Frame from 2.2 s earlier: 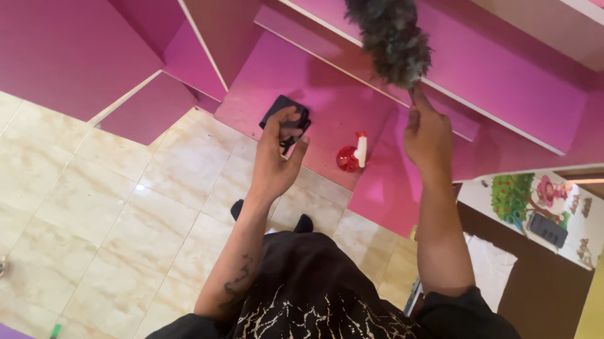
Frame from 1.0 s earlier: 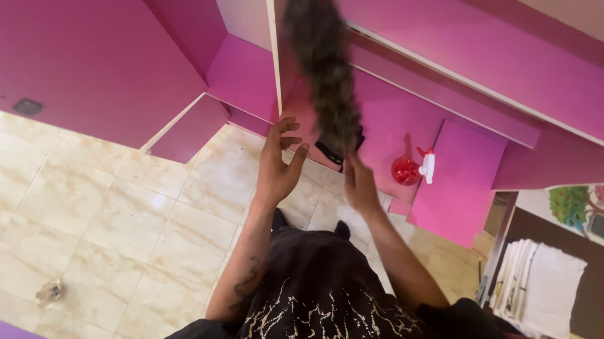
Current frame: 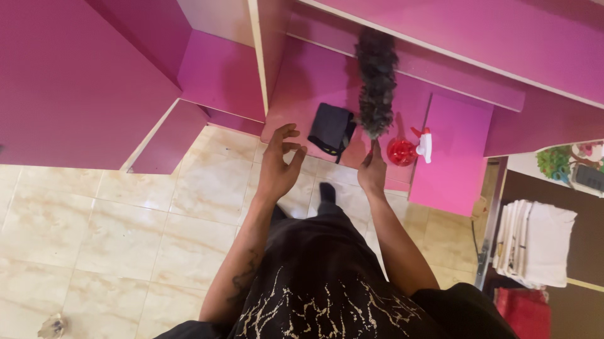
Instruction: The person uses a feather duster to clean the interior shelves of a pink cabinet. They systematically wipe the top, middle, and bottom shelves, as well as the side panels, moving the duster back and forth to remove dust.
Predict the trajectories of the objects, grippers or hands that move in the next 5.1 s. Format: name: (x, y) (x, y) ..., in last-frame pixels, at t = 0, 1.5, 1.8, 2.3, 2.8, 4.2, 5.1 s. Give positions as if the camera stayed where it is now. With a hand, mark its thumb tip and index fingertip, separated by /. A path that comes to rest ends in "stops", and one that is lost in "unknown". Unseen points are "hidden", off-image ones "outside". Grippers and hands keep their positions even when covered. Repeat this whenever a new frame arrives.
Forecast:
dark feather duster: (377, 87) (332, 87) (343, 65) (344, 72) (310, 77) (312, 94) (301, 92)
left hand: (304, 149)/(294, 125) (314, 161)/(299, 139) (310, 162)/(295, 143) (299, 168)/(286, 147) (291, 166)/(285, 145) (283, 167)/(280, 151) (238, 160)/(241, 144)
right hand: (369, 152)/(375, 135) (372, 149)/(368, 135) (361, 129)/(360, 115) (342, 130)/(336, 114) (308, 132)/(309, 114) (329, 153)/(326, 135) (281, 154)/(290, 127)

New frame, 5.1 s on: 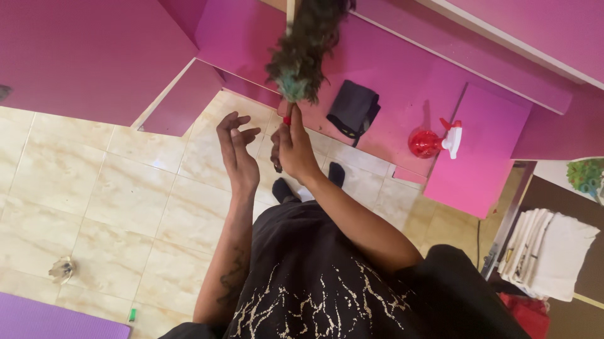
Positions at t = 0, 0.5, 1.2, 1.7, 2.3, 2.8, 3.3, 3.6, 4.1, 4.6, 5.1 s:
dark feather duster: (304, 55) (323, 31) (357, 27) (374, 40) (391, 57) (528, 131) (516, 128) (499, 106) (490, 93) (517, 105) outside
left hand: (233, 130)/(236, 113) (283, 104)/(286, 86) (284, 112)/(285, 89) (282, 107)/(285, 86) (321, 121)/(329, 101) (384, 140)/(391, 123) (441, 159)/(448, 139) (461, 154)/(466, 134) (480, 153)/(487, 132) (487, 155)/(496, 133) (487, 153)/(497, 133)
right hand: (281, 125)/(291, 95) (318, 115)/(321, 90) (351, 96)/(357, 69) (366, 107)/(375, 83) (395, 140)/(400, 123) (485, 194)/(495, 182) (491, 180)/(505, 161) (500, 172)/(509, 151) (496, 160)/(499, 138) (518, 168)/(522, 153) (586, 185)/outside

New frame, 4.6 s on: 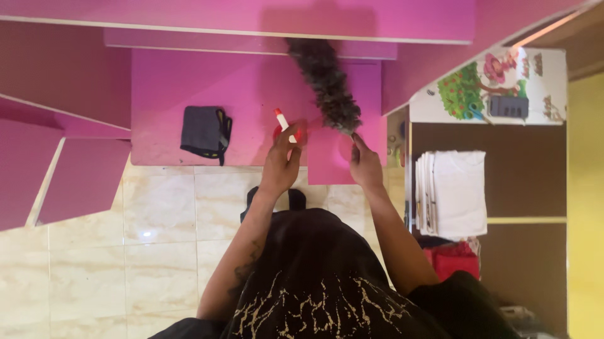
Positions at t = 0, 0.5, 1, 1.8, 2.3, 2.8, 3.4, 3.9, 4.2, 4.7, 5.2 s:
dark feather duster: (328, 87) (396, 87) (381, 95) (369, 112) (336, 108) (330, 111) (295, 117) (302, 115) (315, 112) (279, 124) (272, 125)
red spray bottle with white trigger: (286, 130) (286, 130) (286, 130) (286, 130) (286, 130) (286, 130) (301, 148) (301, 156) (303, 159) (252, 181) (250, 192)
dark folded cloth: (206, 132) (206, 132) (206, 132) (206, 132) (206, 132) (206, 132) (206, 132) (206, 132) (206, 132) (206, 132) (243, 152)
left hand: (297, 148)/(296, 125) (294, 147)/(296, 125) (283, 149)/(289, 127) (303, 160)/(307, 139) (313, 167)/(311, 146) (318, 171)/(310, 148) (317, 175)/(306, 150) (303, 163)/(292, 153) (305, 168)/(298, 155) (245, 176)/(239, 172) (248, 193)/(246, 181)
right hand: (354, 144)/(354, 129) (391, 148)/(401, 128) (375, 157)/(387, 139) (377, 164)/(379, 155) (355, 164)/(354, 149) (352, 164)/(350, 151) (334, 172)/(331, 156) (337, 175)/(334, 160) (343, 172)/(342, 156) (316, 181)/(314, 168) (308, 187)/(303, 168)

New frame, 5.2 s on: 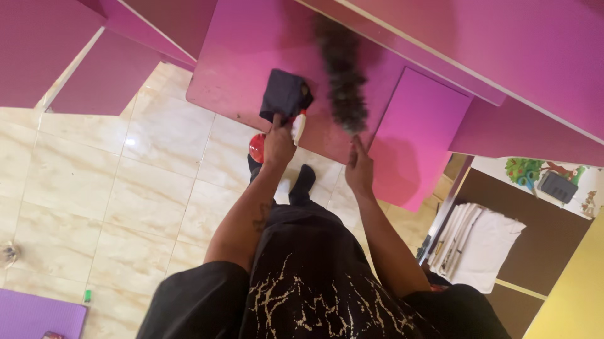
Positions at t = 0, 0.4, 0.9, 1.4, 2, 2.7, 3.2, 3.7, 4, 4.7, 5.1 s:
dark feather duster: (343, 78) (319, 52) (249, 39) (199, 45) (221, 49) (213, 79) (383, 97) (289, 83) (336, 81) (305, 103) (280, 90)
red spray bottle with white trigger: (276, 139) (253, 138) (190, 147) (167, 151) (167, 148) (188, 146) (235, 143) (237, 130) (219, 119) (209, 94) (230, 93)
dark folded cloth: (285, 96) (249, 110) (175, 122) (146, 126) (150, 121) (182, 118) (240, 118) (249, 107) (231, 94) (213, 57) (213, 62)
left hand: (289, 137)/(292, 125) (259, 141)/(254, 132) (185, 146)/(178, 138) (161, 149)/(153, 143) (163, 144)/(155, 138) (192, 142)/(184, 134) (244, 141)/(240, 132) (251, 129)/(247, 121) (230, 116)/(226, 106) (221, 90)/(214, 77) (246, 102)/(229, 75)
right hand: (353, 152)/(355, 132) (324, 118)/(327, 100) (287, 113)/(284, 93) (240, 115)/(236, 93) (271, 126)/(268, 109) (269, 139)/(266, 124) (363, 152)/(369, 136) (313, 154)/(313, 139) (326, 147)/(333, 131) (292, 169)/(300, 157) (285, 164)/(290, 151)

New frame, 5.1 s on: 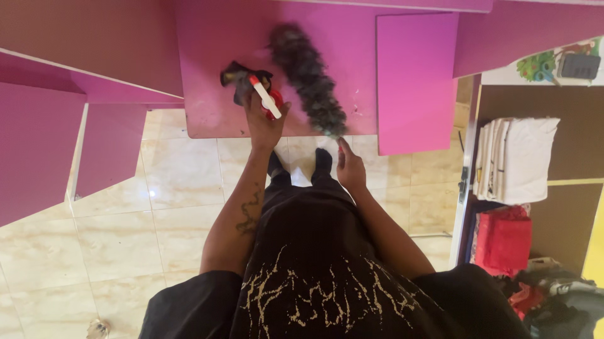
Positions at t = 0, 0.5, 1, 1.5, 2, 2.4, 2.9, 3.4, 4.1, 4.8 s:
dark feather duster: (310, 83) (327, 82) (386, 71) (374, 81) (356, 88) (362, 82) (328, 93) (304, 104) (259, 98) (230, 87)
red spray bottle with white trigger: (269, 102) (261, 27) stops
dark folded cloth: (243, 80) (236, 13) stops
left hand: (288, 105)/(264, 84) (295, 118)/(267, 93) (339, 133)/(325, 118) (351, 140)/(335, 123) (345, 150)/(328, 134) (316, 154)/(299, 138) (273, 155)/(256, 138) (258, 156)/(242, 139) (248, 162)/(228, 147) (241, 136)/(217, 128)
right hand: (339, 152)/(340, 137) (355, 145)/(355, 133) (389, 133)/(390, 125) (387, 147)/(386, 144) (377, 153)/(376, 150) (371, 145)/(370, 144) (336, 154)/(336, 153) (326, 160)/(328, 157) (305, 149)/(305, 143) (287, 123)/(285, 119)

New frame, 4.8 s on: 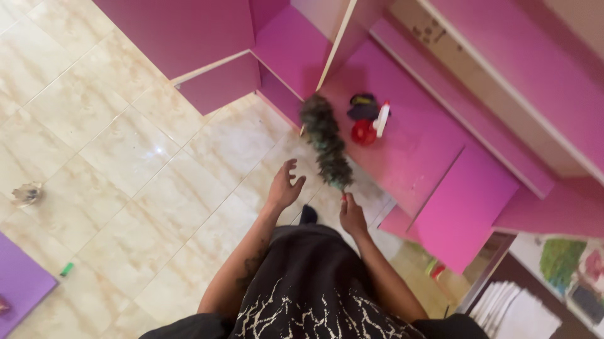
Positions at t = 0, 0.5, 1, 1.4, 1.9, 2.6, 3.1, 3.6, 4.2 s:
dark feather duster: (327, 142) (286, 139) (221, 7) outside outside outside outside outside outside
left hand: (305, 177)/(295, 158) (280, 175)/(268, 159) (194, 106)/(181, 89) (142, 52)/(123, 30) (122, 10)/outside outside outside outside outside
right hand: (341, 197)/(342, 194) (317, 181)/(319, 181) (260, 102)/(259, 101) (225, 7)/(228, 12) outside outside outside outside outside

